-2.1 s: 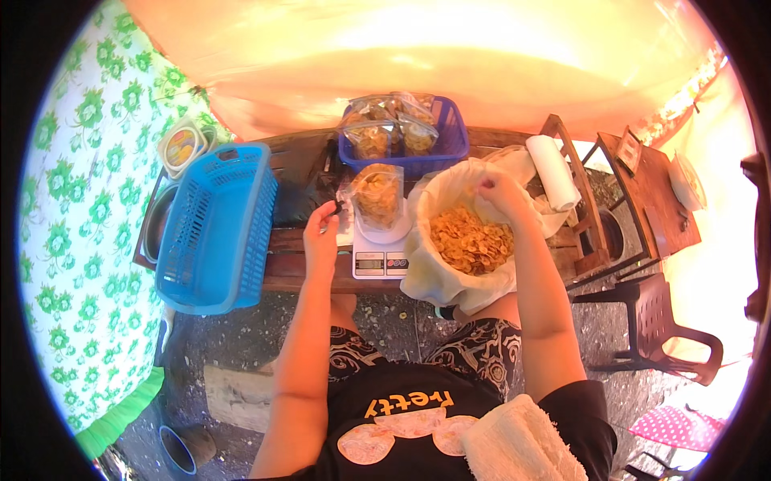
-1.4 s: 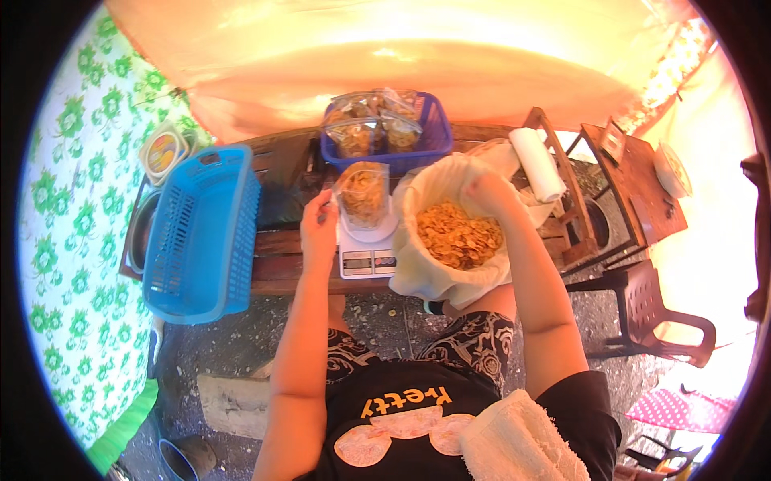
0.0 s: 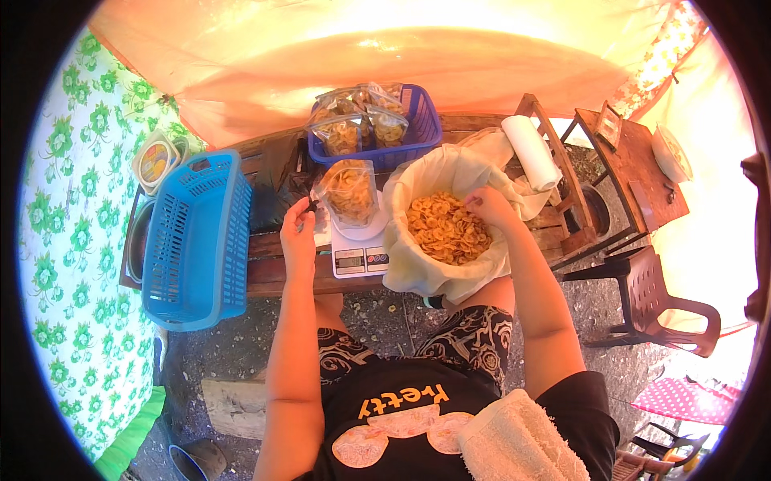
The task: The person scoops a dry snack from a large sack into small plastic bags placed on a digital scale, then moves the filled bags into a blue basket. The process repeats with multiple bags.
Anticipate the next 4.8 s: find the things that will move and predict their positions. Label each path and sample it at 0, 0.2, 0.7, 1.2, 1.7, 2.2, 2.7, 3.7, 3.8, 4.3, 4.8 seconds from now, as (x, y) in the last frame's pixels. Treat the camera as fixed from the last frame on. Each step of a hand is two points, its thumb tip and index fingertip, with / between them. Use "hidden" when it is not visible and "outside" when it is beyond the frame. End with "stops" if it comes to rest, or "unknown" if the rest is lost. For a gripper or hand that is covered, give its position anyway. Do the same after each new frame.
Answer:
right hand: (468, 211)/(463, 203) (430, 204)/(427, 199) (422, 167)/(422, 163) (394, 158)/(389, 154) (438, 232)/(431, 217) (441, 211)/(433, 204) (445, 200)/(446, 199) (436, 231)/(426, 224) (453, 226)/(445, 221) (446, 208)/(444, 202) (431, 218)/(431, 212)

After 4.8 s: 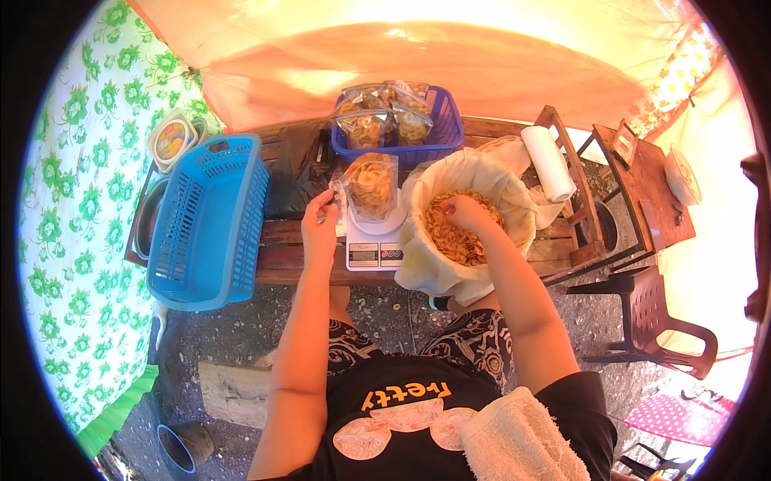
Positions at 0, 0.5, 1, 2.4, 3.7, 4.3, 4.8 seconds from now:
right hand: (446, 219)/(446, 213) (462, 215)/(461, 216) (453, 211)/(455, 209) (392, 151)/(388, 144) (478, 195)/(474, 194) (449, 223)/(445, 218) (475, 211)/(472, 207)

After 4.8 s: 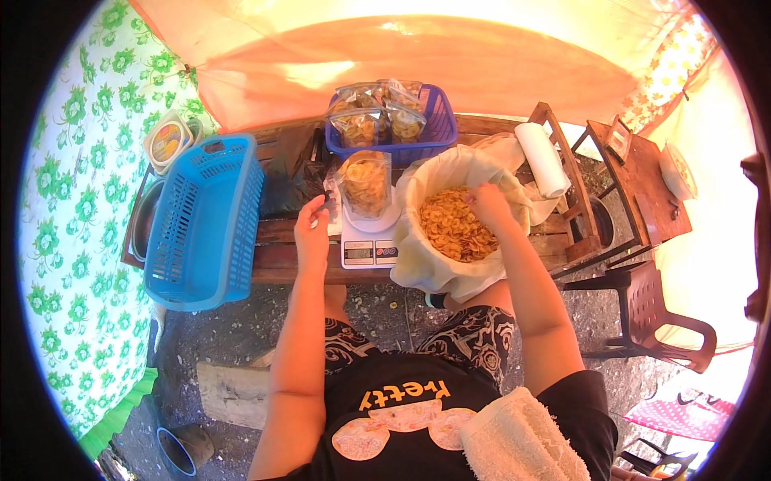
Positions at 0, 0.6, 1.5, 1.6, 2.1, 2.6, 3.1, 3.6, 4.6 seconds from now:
left hand: (327, 212)/(324, 198) (333, 210)/(329, 196) (341, 201)/(337, 187) (341, 200)/(337, 186) (341, 203)/(337, 188) (338, 205)/(335, 191) (339, 205)/(335, 190) (338, 203)/(333, 187) (343, 200)/(336, 186)
right hand: (470, 207)/(467, 204) (445, 220)/(438, 208) (450, 211)/(444, 204) (457, 204)/(452, 198) (452, 213)/(448, 211) (456, 213)/(457, 207) (439, 167)/(443, 166) (371, 155)/(369, 150) (448, 197)/(455, 181)

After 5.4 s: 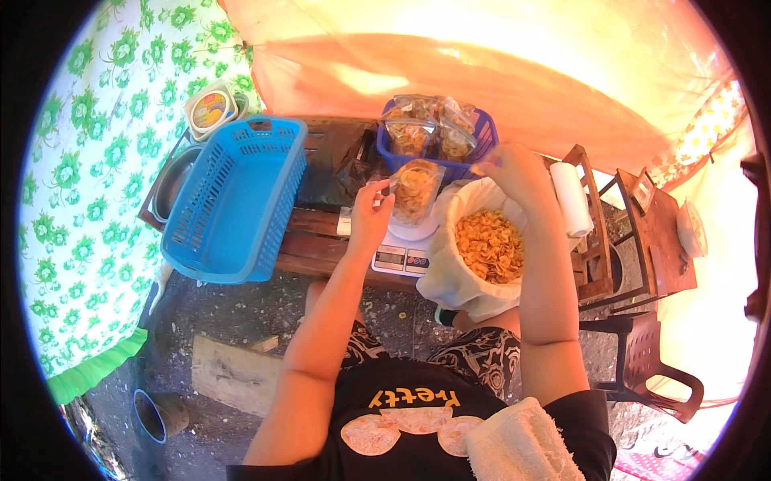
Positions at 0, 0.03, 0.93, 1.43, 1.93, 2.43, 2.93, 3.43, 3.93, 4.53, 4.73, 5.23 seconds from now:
clear zip bag filled with chips: (414, 191) (415, 191) (412, 194) (412, 191) (413, 192) (395, 196) (341, 234) (341, 232) (340, 231) (342, 237) (341, 233) (415, 193)
left hand: (393, 198)/(387, 184) (394, 198)/(388, 184) (398, 198)/(388, 186) (389, 197)/(384, 182) (393, 193)/(387, 186) (376, 186)/(377, 180) (343, 240)/(338, 216) (343, 245)/(339, 220) (348, 241)/(345, 220) (350, 244)/(346, 227) (349, 241)/(346, 222) (419, 203)/(417, 180)
right hand: (474, 165)/(481, 166) (480, 165)/(487, 166) (420, 174)/(426, 159) (517, 178)/(527, 180) (448, 187)/(445, 176) (424, 189)/(422, 185) (364, 227)/(363, 220) (358, 229)/(361, 217) (358, 218)/(354, 208) (348, 214)/(351, 212) (362, 204)/(365, 201) (512, 245)/(513, 241)

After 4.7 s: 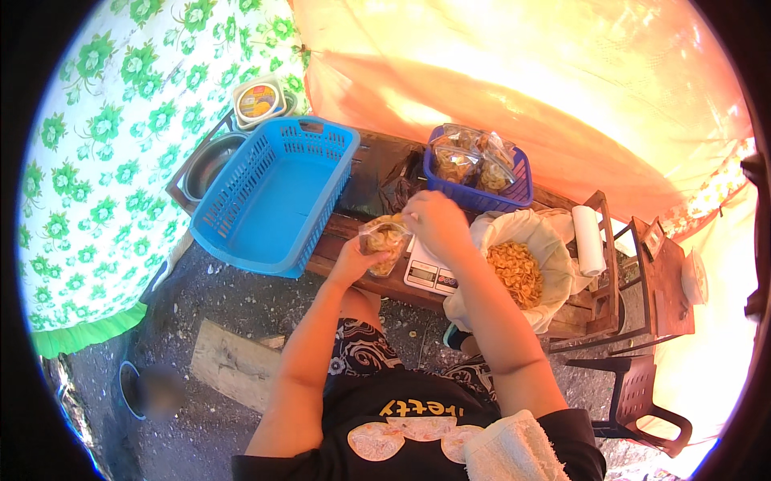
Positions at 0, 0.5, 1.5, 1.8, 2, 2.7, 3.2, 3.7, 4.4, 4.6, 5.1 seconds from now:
clear zip bag filled with chips: (384, 244) (457, 218) (458, 220) (457, 219) (457, 221) (377, 249) (379, 241) (379, 246) stops
left hand: (390, 253)/(387, 235) (459, 227)/(459, 206) (456, 231)/(452, 198) (460, 231)/(456, 200) (455, 232)/(455, 207) (377, 247)/(375, 229) (376, 240)/(373, 217) (377, 238)/(377, 225) (380, 230)/(379, 226) (365, 232)/(364, 229) (381, 233)/(381, 229)
right hand: (411, 220)/(413, 218) (536, 276)/(536, 273) (534, 291)/(535, 282) (516, 267)/(522, 254) (477, 226)/(490, 201) (387, 241)/(391, 222) (393, 231)/(392, 218) (393, 236)/(390, 228) stops

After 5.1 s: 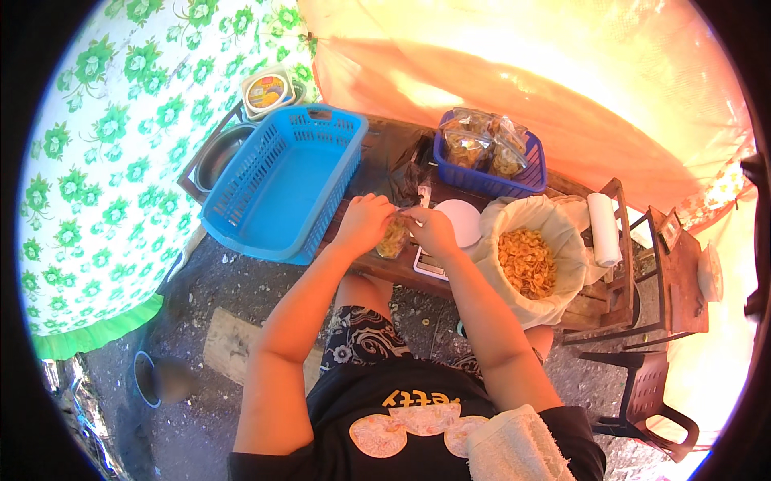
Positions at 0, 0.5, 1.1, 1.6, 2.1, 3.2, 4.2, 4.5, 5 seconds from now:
clear zip bag filled with chips: (393, 236) (391, 235) (393, 237) (439, 218) (501, 213) (518, 148) (530, 156) stops
empty clear zip bag: hidden hidden hidden hidden hidden (410, 214) (449, 292) (478, 284) (498, 280)
left hand: (390, 219)/(390, 216) (372, 220)/(372, 219) (367, 224)/(362, 223) (417, 172)/(416, 177) (471, 174)/(472, 172) (402, 237)/(403, 233) (466, 281)/(463, 283) (454, 257)/(469, 249) (472, 265)/(468, 237)
right hand: (405, 222)/(401, 215) (406, 222)/(404, 217) (407, 225)/(403, 218) (458, 192)/(458, 192) (518, 191)/(517, 188) (536, 170)/(540, 164) (483, 287)/(483, 276) (519, 261)/(514, 268) (526, 267)/(521, 267)

